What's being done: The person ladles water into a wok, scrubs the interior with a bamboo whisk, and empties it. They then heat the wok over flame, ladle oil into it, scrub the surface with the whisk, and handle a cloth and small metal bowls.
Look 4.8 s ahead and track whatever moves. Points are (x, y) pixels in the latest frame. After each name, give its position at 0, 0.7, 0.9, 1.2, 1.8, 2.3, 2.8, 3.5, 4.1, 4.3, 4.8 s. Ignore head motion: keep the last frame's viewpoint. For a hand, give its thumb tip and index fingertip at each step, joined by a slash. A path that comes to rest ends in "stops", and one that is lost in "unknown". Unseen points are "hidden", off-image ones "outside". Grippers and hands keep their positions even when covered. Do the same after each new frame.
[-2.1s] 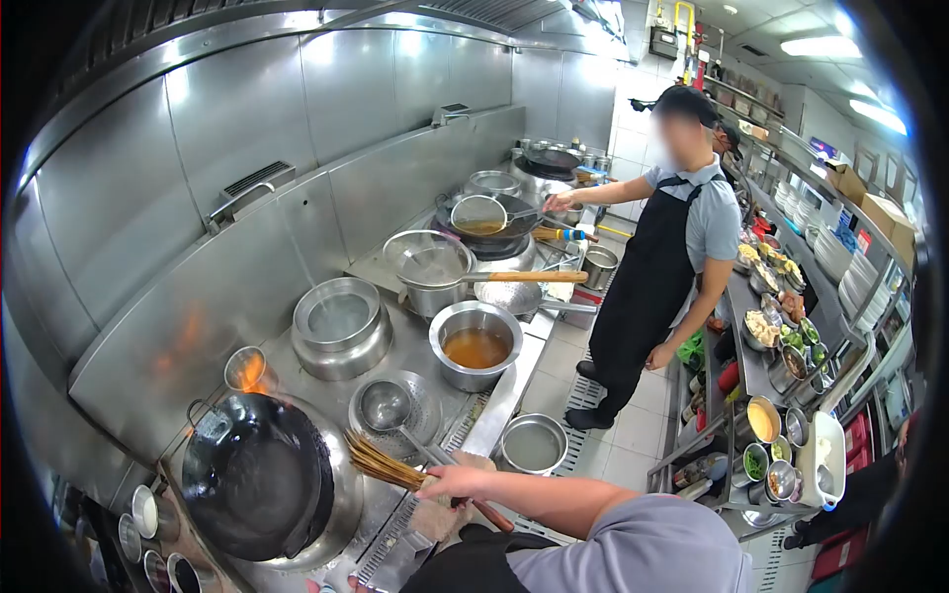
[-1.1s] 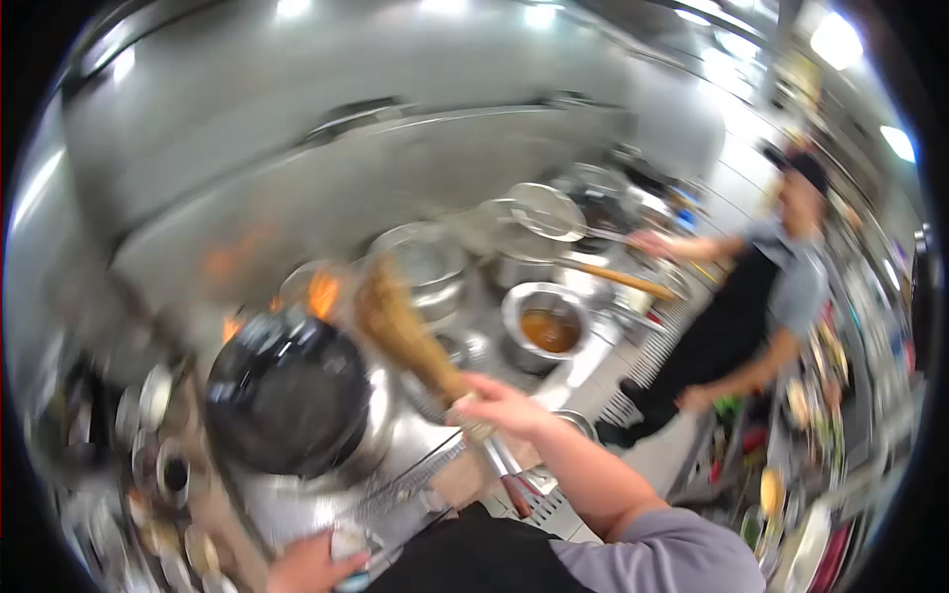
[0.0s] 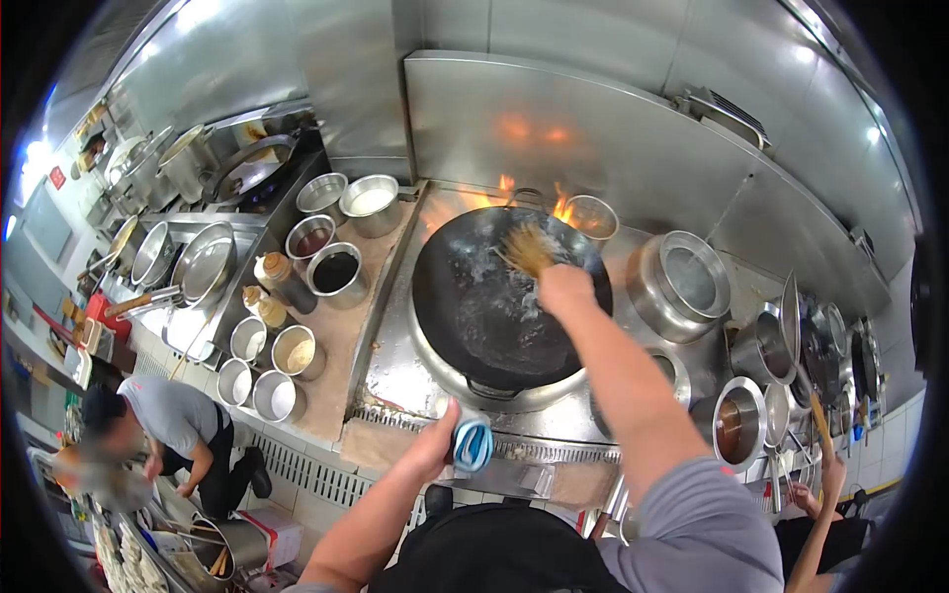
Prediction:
black wok: (512, 298) (512, 298) (510, 300) (510, 299) (505, 297) (492, 311) (490, 304) (564, 308) (496, 319) (507, 302) (511, 302)
bamboo whisk: (534, 255) (490, 347) (587, 267) (572, 237) (529, 423) (513, 450) (540, 452) (616, 352) (735, 237) (753, 103) (548, 226)
white cloth with blue stripes: (470, 443) (487, 412) (490, 407) (492, 407) (472, 402) (444, 422) (449, 426) (507, 429) (449, 422) (481, 405) (490, 405)
left hand: (446, 400)/(468, 426) (478, 374)/(495, 388) (482, 376)/(496, 392) (481, 377)/(494, 392) (472, 385)/(481, 395) (441, 403)/(449, 406) (454, 404)/(451, 388) (525, 439)/(506, 411) (452, 398)/(457, 400) (480, 382)/(487, 387) (487, 385)/(495, 392)
right hand: (546, 293)/(549, 294) (524, 377)/(527, 376) (596, 298)/(599, 296) (591, 272)/(597, 257) (536, 489)/(557, 445) (528, 515)/(543, 469) (558, 514)/(575, 466) (600, 389)/(602, 368) (737, 293)/(746, 273) (750, 178)/(779, 151) (524, 270)/(541, 251)

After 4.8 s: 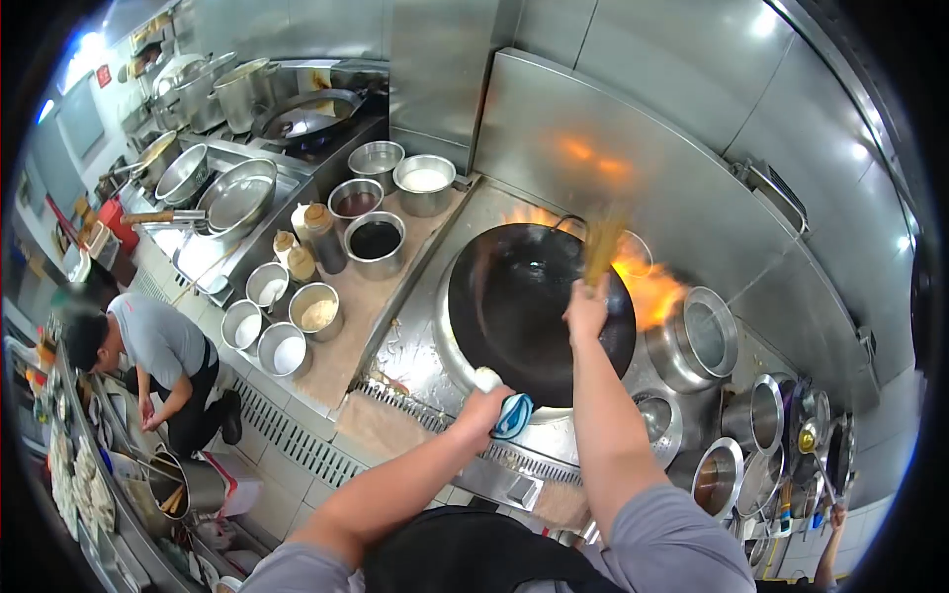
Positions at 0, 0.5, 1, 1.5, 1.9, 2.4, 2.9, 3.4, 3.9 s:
bamboo whisk: (601, 252) (648, 227) (645, 237) (634, 248) (604, 339) (540, 348) (554, 256) (713, 201) (623, 268)
left hand: (511, 388)/(515, 397) (517, 387)/(519, 389) (515, 386)/(519, 391) (514, 386)/(516, 391) (512, 384)/(514, 389) (505, 380)/(508, 387) stops
right hand: (569, 288)/(586, 274) (616, 275)/(631, 261) (614, 288)/(627, 284) (629, 299)/(638, 284) (635, 347)/(627, 325) (576, 355)/(573, 336) (556, 297)/(570, 275) (680, 242)/(701, 235) (623, 302)/(629, 289)

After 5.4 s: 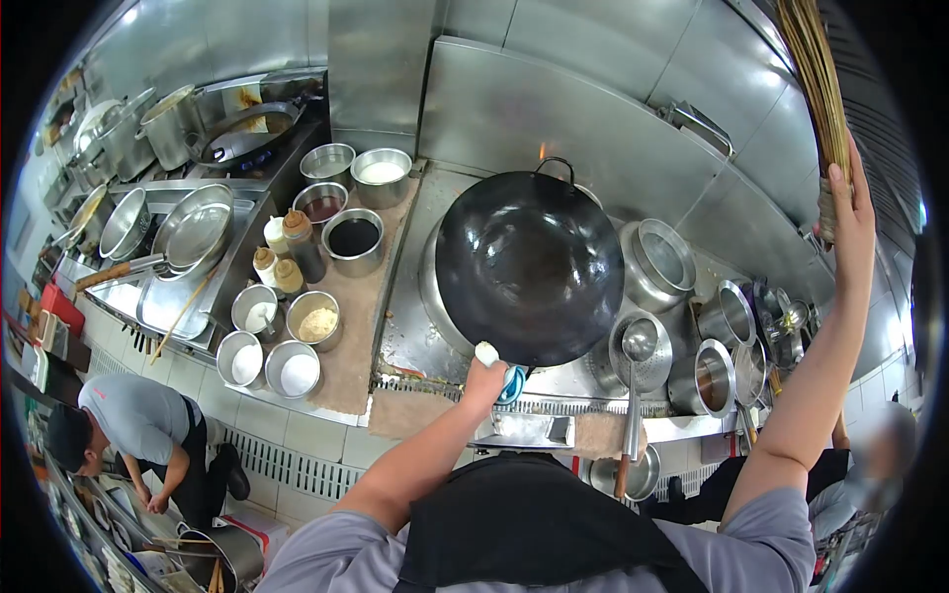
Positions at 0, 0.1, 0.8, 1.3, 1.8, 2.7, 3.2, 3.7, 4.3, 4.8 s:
bamboo whisk: (820, 104) (823, 108) (642, 155) (528, 296) (631, 329) (591, 387) stops
white cloth with blue stripes: (507, 378) (507, 378) (519, 346) (517, 345) (439, 410) (463, 429) (457, 435) (462, 438) (474, 438) (463, 439)
left hand: (501, 363)/(500, 354) (500, 362)/(500, 354) (515, 328)/(516, 331) (515, 324)/(512, 329) (451, 391)/(451, 388) (458, 434)/(461, 397) (424, 412)/(440, 403) (449, 407)/(444, 420) (432, 420)/(451, 418) (433, 442)/(429, 415)
right hand: (832, 162)/(840, 136) (834, 167)/(842, 142) (611, 189)/(635, 182) (569, 298)/(550, 279) (625, 363)/(648, 336) (480, 446)/(477, 418) (497, 430)/(489, 395) (502, 429)/(503, 402) (489, 434)/(484, 428) (479, 431)/(469, 423)

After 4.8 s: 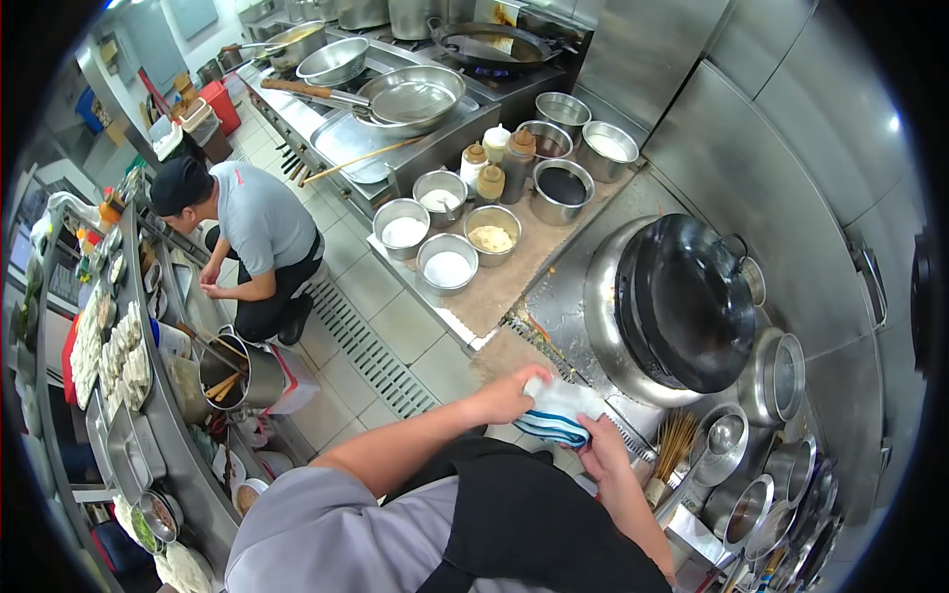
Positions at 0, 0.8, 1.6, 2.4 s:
white cloth with blue stripes: (560, 414) (446, 423) (405, 424) (413, 412)
small metal bowl of white seasoning: (446, 264) (447, 264) (451, 280) (466, 285)
left hand: (537, 399)/(549, 374) (460, 412)/(458, 415) (414, 404)/(412, 414) (427, 392)/(421, 402)
right hand: (578, 416)/(572, 404) (453, 303)/(459, 283) (460, 320)/(466, 307) (473, 326)/(482, 315)

